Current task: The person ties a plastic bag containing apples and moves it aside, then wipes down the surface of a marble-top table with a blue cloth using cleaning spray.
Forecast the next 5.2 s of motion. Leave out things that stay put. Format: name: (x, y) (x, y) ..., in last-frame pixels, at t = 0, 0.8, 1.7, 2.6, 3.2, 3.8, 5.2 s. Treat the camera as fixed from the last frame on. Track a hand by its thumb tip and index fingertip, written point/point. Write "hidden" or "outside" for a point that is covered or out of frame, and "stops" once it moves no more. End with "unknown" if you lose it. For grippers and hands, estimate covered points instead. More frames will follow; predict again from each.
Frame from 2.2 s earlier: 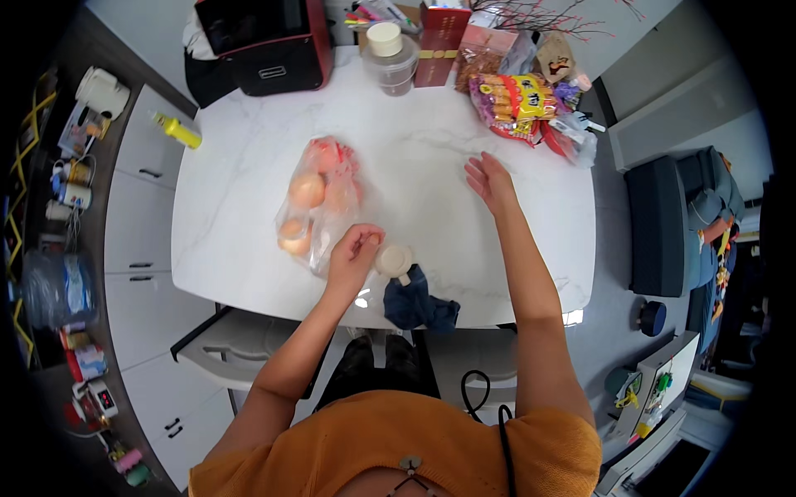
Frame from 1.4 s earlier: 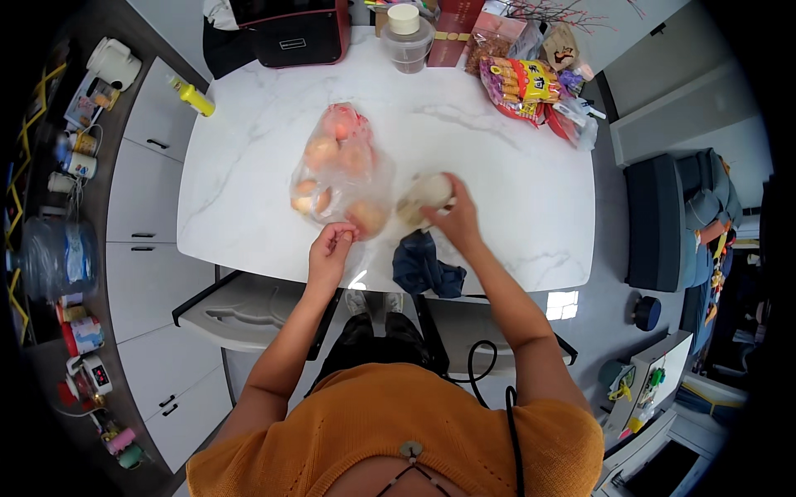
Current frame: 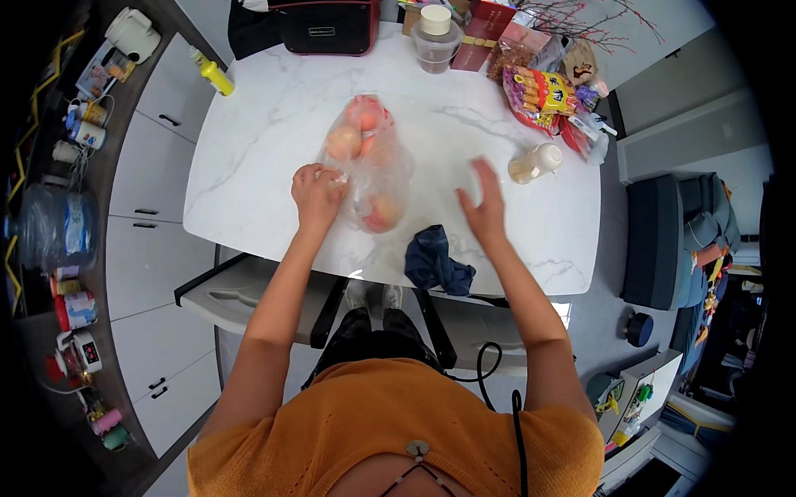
clear plastic bag of apples: (367, 162) (359, 165) (390, 171) (585, 259) (621, 283) (633, 265) (626, 187)
left hand: (338, 190)/(332, 174) (314, 183)/(314, 183) (286, 123)/(294, 114) (584, 227)/(586, 213) (649, 270)/(649, 258) (641, 283)/(638, 266) (643, 231)/(637, 218)
right hand: (462, 190)/(473, 164) (378, 187)/(365, 184) (545, 110)/(529, 98) (687, 264)/(683, 246) (695, 267)/(695, 251) (691, 220)/(686, 211) (649, 137)/(637, 136)

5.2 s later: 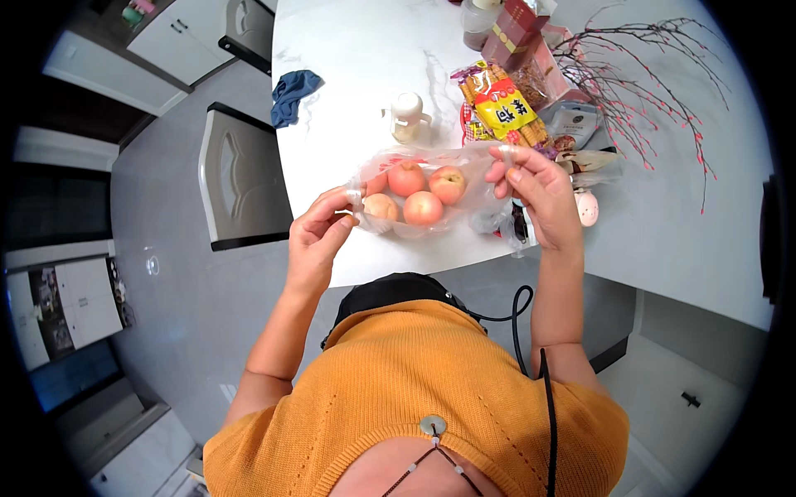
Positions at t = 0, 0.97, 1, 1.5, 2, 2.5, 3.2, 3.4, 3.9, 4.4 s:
left hand: (351, 222)/(362, 194) (390, 249)/(356, 171) (391, 248)/(361, 170) (364, 181)/(374, 189) (402, 176)/(396, 175) (398, 190)/(407, 177) (408, 206)/(407, 200) (407, 198)/(414, 187) (417, 198)/(423, 170) (370, 197)/(373, 201)
right hand: (510, 171)/(492, 150) (508, 239)/(530, 151) (504, 241)/(527, 151) (469, 175)/(461, 167) (439, 180)/(433, 169) (431, 188)/(427, 194) (436, 172)/(434, 168) (436, 170)/(431, 169) (434, 172)/(428, 168) (481, 169)/(479, 158)

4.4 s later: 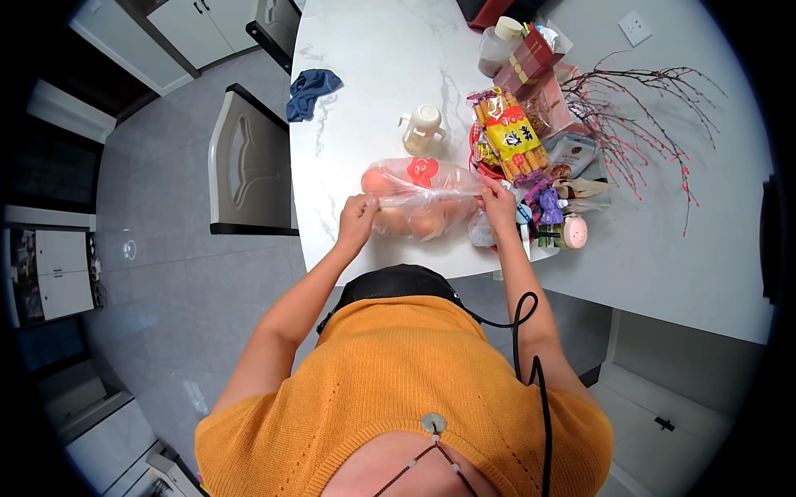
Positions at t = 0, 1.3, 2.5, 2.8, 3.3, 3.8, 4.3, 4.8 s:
left hand: (375, 201)/(377, 206) (434, 203)/(437, 194) (415, 206)/(420, 195) (415, 200)/(414, 190) (422, 207)/(421, 202) (409, 207)/(408, 202) (337, 245)/(337, 244) (194, 264)/(197, 264)
right hand: (481, 187)/(480, 177) (430, 191)/(423, 186) (428, 202)/(432, 202) (431, 207)/(432, 198) (432, 199)/(427, 202) (455, 193)/(459, 183) (415, 211)/(413, 206) (309, 195)/(313, 186)

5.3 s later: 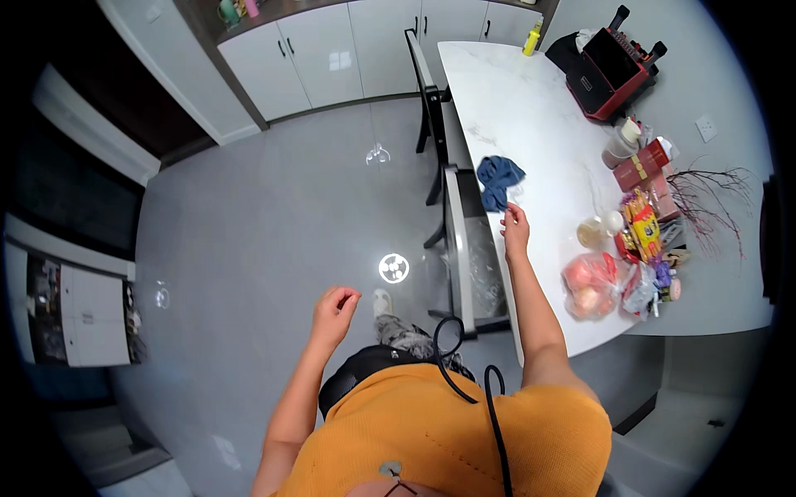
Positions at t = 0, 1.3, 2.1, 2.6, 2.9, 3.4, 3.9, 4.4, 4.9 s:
blue cloth: (499, 180) (496, 175) (475, 136) (457, 79) (455, 77) (457, 82) (462, 55) (488, 62) (457, 74)
left hand: (355, 296)/(356, 295) (442, 93)/(443, 94) (444, 57)/(445, 58) (422, 37)/(422, 38) (424, 42)/(424, 44) (425, 46)/(425, 49) (437, 33)/(437, 35) (457, 36)/(456, 38) (476, 46)/(476, 48)
right hand: (506, 210)/(506, 203) (500, 175)/(512, 165) (459, 138)/(472, 125) (446, 78)/(457, 72) (444, 77)/(457, 71) (444, 84)/(457, 76) (454, 54)/(466, 51) (484, 59)/(496, 59) (447, 72)/(460, 69)

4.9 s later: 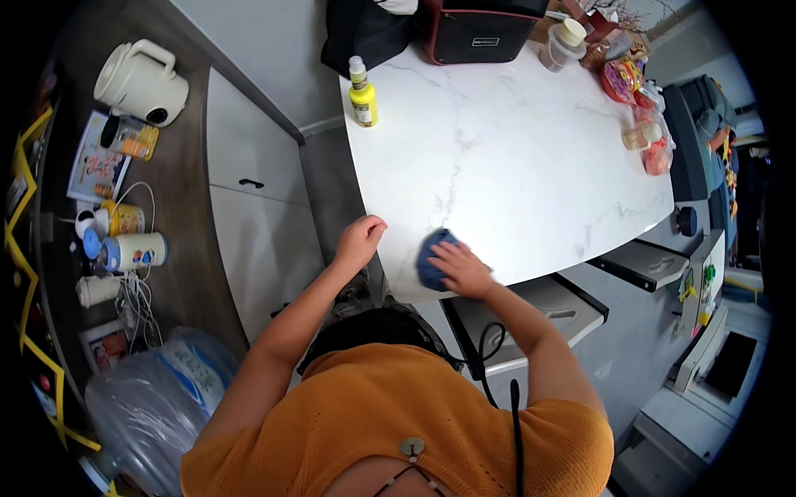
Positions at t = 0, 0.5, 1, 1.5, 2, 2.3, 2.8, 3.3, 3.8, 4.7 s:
blue cloth: (439, 260) (471, 183) (501, 263) (578, 211) (485, 249) (553, 256) (582, 161) (560, 100) (539, 90) (524, 65)
left hand: (382, 227)/(382, 226) (373, 181)/(375, 181) (413, 160)/(414, 161) (421, 165)/(423, 164) (417, 147)/(418, 147) (432, 140)/(431, 141) (482, 104)/(481, 104) (487, 105)/(485, 105) (481, 112)/(479, 111) (480, 113)/(481, 110)
right hand: (447, 278)/(435, 255) (461, 185)/(478, 169) (490, 263)/(510, 253) (574, 205)/(588, 201) (481, 270)/(485, 245) (550, 251)/(566, 254) (577, 159)/(590, 155) (553, 99)/(566, 94) (532, 101)/(539, 88) (508, 67)/(503, 53)

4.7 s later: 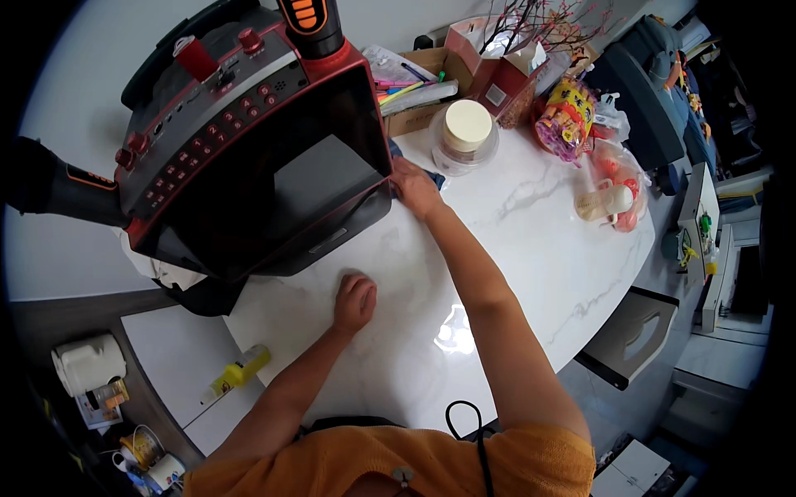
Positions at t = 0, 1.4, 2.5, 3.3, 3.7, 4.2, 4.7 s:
blue cloth: (417, 170) (380, 341) (359, 270) (443, 376) (478, 353) (403, 374) (354, 352)
left hand: (373, 290)/(373, 286) (319, 335)/(316, 327) (293, 390)/(293, 386) (299, 383)/(301, 377) (300, 390)/(302, 385) (285, 389)/(283, 385) (292, 401)/(290, 394)
right hand: (397, 184)/(384, 167) (394, 357)/(377, 341) (359, 277)/(356, 257) (457, 382)/(456, 371) (474, 368)/(475, 353) (421, 381)/(407, 373) (364, 362)/(348, 353)

